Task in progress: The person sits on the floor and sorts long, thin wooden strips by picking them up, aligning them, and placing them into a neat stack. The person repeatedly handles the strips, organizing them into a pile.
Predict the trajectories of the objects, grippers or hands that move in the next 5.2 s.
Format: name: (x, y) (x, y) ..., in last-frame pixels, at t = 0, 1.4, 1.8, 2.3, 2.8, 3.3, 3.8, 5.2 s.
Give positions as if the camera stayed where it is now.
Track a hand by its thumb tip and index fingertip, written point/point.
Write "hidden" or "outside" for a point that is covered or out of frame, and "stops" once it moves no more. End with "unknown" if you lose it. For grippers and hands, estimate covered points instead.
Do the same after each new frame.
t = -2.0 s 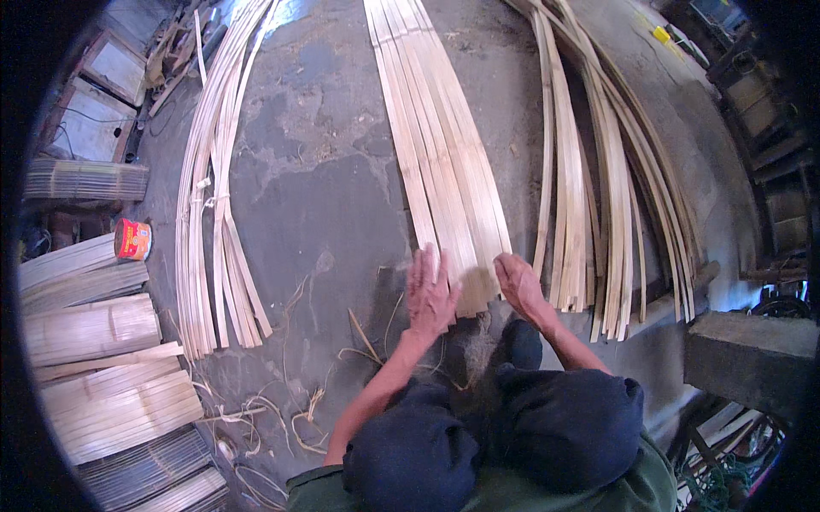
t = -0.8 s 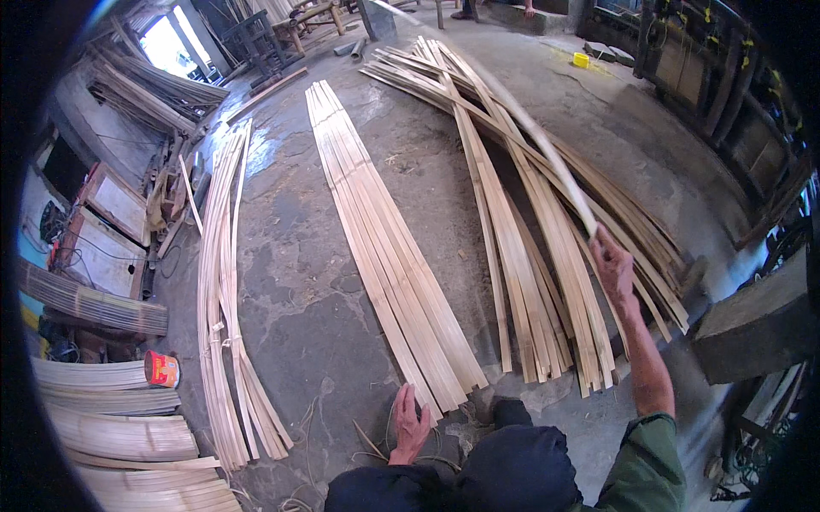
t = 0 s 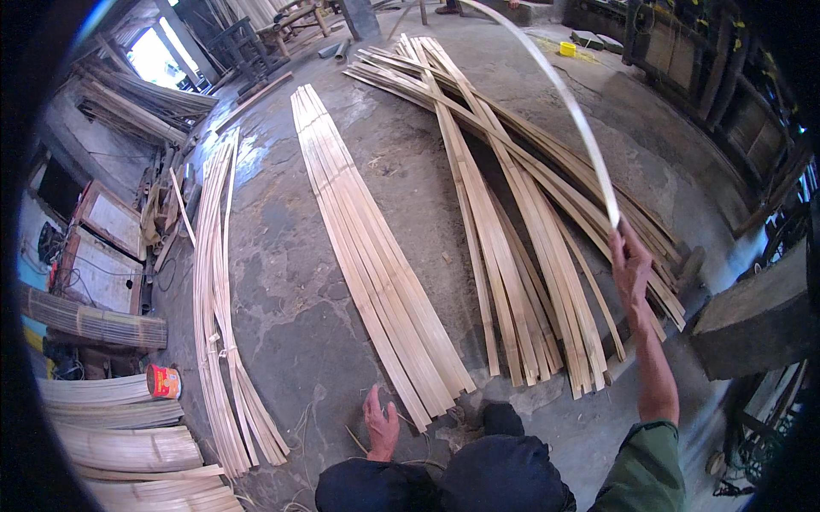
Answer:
long pale bamboo strip: (561, 87) (468, 177) (467, 177) (465, 178) (459, 175) (459, 175) (459, 175) hidden
long pale bamboo strip: hidden (377, 223) (377, 223) (377, 223) (378, 224) (375, 206) (507, 119) (532, 159)
left hand: (392, 405)/(375, 387) (408, 420)/(392, 403) (408, 421)/(393, 404) (411, 422)/(396, 404) (412, 424)/(397, 408) (413, 423)/(399, 407) (397, 413)/(384, 398) (433, 453)/(438, 432)
right hand: (613, 233)/(621, 213) (517, 313)/(524, 297) (517, 314)/(525, 297) (516, 316)/(521, 297) (447, 355)/(453, 334) (465, 326)/(465, 328) (584, 233)/(589, 217) (539, 270)/(534, 260)

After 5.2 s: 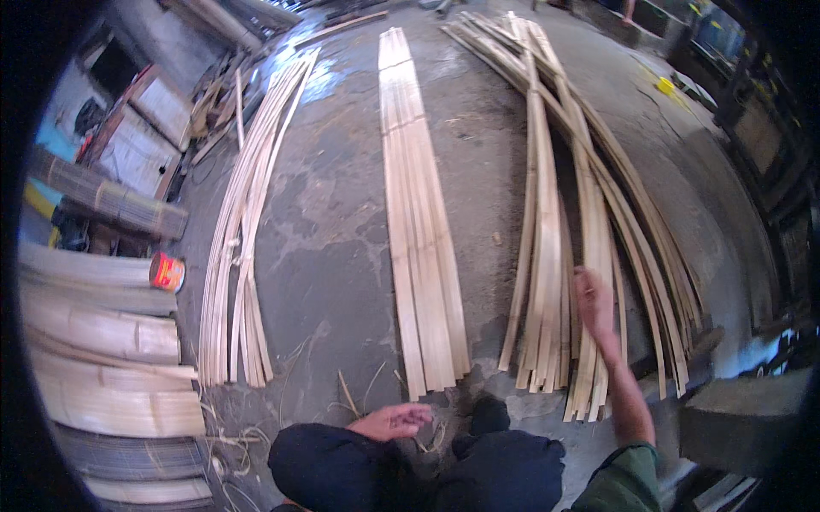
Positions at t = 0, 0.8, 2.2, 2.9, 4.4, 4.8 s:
long pale bamboo strip: (437, 182) (428, 183) (584, 154) (583, 167) (583, 167) hidden
long pale bamboo strip: hidden (438, 181) (438, 181) (438, 181) (610, 172) (618, 180)
left hand: (418, 426)/(429, 406) (413, 371)/(408, 353) (409, 370)/(404, 353) (409, 370)/(404, 354) (405, 368)/(401, 353) (379, 319)/(379, 307)
right hand: (583, 285)/(581, 273) (474, 324)/(479, 325) (590, 310)/(606, 290) (538, 339)/(542, 325) (668, 302)/(678, 289) (665, 315)/(671, 303)

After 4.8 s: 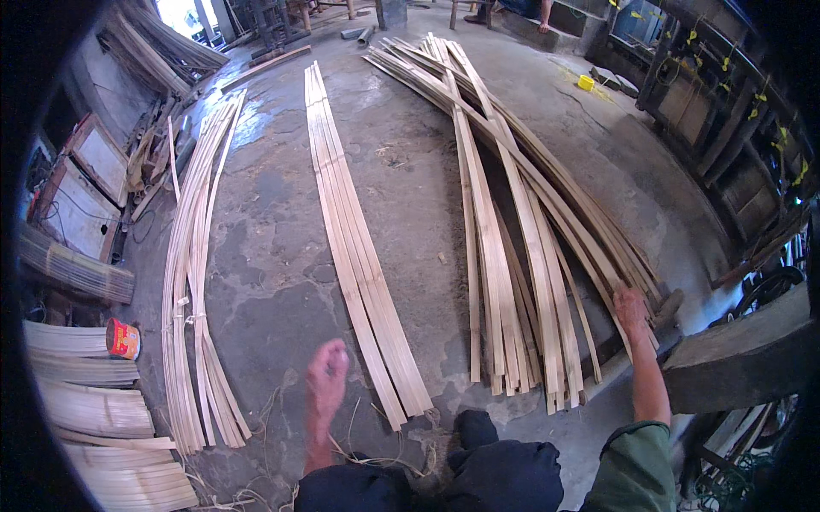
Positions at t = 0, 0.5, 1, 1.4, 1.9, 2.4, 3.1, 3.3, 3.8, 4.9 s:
long pale bamboo strip: (548, 182) (543, 184) (539, 196) (539, 196) hidden hidden hidden hidden hidden hidden
long pale bamboo strip: (359, 211) (359, 211) (359, 211) (368, 211) (436, 166) (479, 179) (478, 197) stops
long pale bamboo strip: hidden hidden hidden hidden (349, 225) (349, 225) (349, 225) (349, 225) (356, 230) (543, 156)
left hand: (343, 357)/(340, 346) (232, 441)/(238, 422) (385, 414)/(382, 409) (394, 420)/(389, 413) (387, 417)/(383, 414) (387, 408)/(384, 405) (394, 410)/(393, 407) (396, 408)/(395, 405) (398, 407)/(396, 406) (392, 409)/(390, 410)
right hand: (618, 294)/(622, 282) (619, 297)/(623, 286) (428, 357)/(432, 344) (425, 347)/(430, 342) (478, 323)/(491, 300) (497, 309)/(508, 294) (489, 323)/(503, 299) (418, 368)/(423, 356) (409, 371)/(414, 350) (594, 259)/(599, 243)

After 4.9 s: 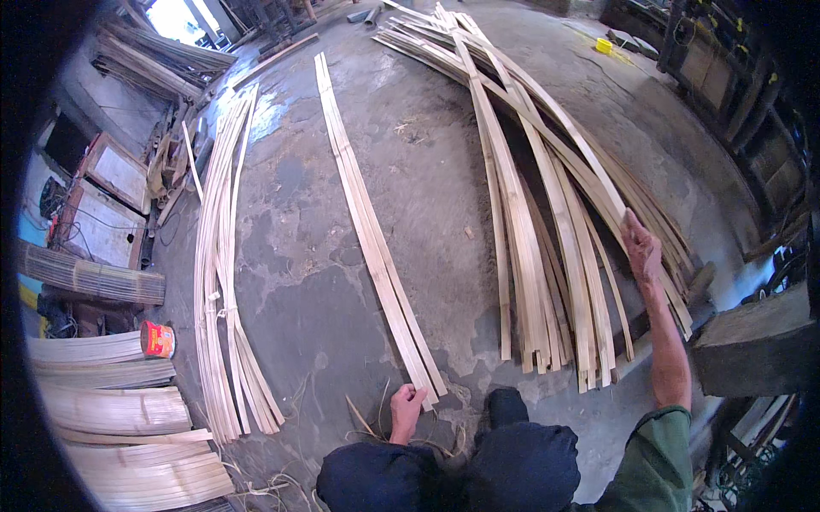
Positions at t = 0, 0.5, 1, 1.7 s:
long pale bamboo strip: (565, 122) (611, 123) (619, 144) (584, 144)
right hand: (625, 230)/(630, 212) (673, 203)/(675, 191) (678, 216)/(683, 203) (427, 351)/(433, 338)

